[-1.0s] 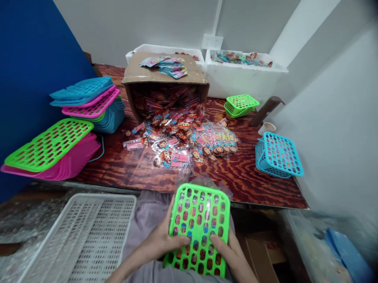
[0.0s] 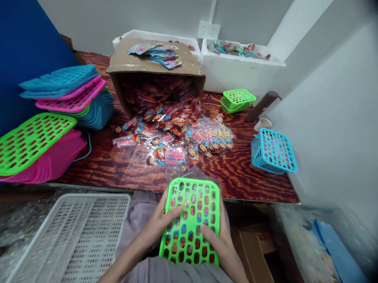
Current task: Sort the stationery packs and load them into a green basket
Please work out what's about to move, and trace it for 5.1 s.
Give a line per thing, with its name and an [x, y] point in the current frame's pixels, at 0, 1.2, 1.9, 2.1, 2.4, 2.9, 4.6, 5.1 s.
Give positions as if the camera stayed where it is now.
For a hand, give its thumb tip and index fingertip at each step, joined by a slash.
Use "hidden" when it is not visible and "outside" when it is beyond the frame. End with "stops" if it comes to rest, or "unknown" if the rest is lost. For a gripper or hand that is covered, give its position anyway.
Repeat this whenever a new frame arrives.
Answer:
green lidded basket: [191, 222] [193, 226] [195, 217] [195, 217] [194, 218] [200, 208] [208, 148] [208, 148]
clear plastic bag: [192, 208] [193, 211] [194, 203] [194, 203] [194, 205] [199, 202] [207, 151] [207, 151]
left hand: [183, 205]/[175, 184] [180, 202]/[177, 185] [183, 204]/[180, 183] [183, 203]/[180, 184] [177, 202]/[176, 183] [193, 221]/[188, 189] unknown

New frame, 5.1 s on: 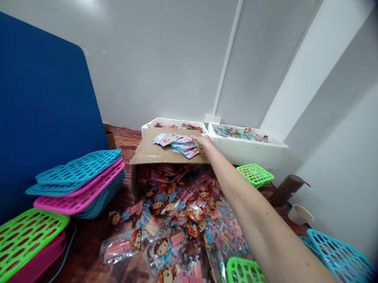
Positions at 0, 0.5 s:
cartoon picture card: [189, 146] [230, 144]
right hand: [193, 132]/[196, 137] [242, 148]/[239, 150]

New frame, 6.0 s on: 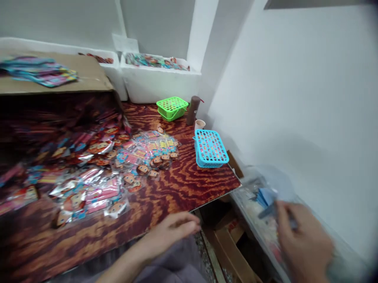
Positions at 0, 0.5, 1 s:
clear plastic bag: [273, 198] [158, 222] [166, 203]
left hand: [192, 225]/[197, 225] [144, 196]/[151, 201] [141, 192]/[140, 187]
right hand: [278, 204]/[276, 205] [185, 205]/[184, 199] [191, 194]/[191, 189]

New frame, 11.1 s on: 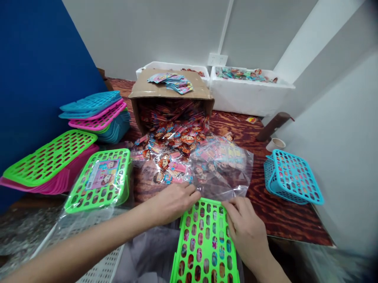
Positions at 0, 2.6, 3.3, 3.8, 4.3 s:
green lidded basket: [206, 244] hidden [206, 255] stops
clear plastic bag: [221, 173] hidden [217, 200] [216, 196] [214, 194]

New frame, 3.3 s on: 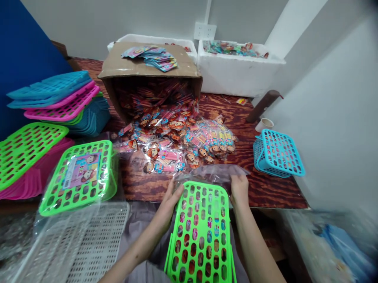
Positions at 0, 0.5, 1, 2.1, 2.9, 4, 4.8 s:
green lidded basket: [201, 233] [201, 235] [201, 234] [200, 238] [204, 241] [204, 236] [209, 180]
clear plastic bag: [210, 182] [208, 179] [206, 178] [200, 209] [204, 220] [206, 224] [209, 180]
left hand: [181, 185]/[180, 176] [197, 175]/[188, 159] [182, 184]/[170, 170] [187, 216]/[179, 199] [191, 256]/[194, 252] [189, 248]/[194, 219] [185, 204]/[196, 198]
right hand: [231, 170]/[231, 168] [225, 204]/[229, 203] [233, 230]/[228, 218] unknown

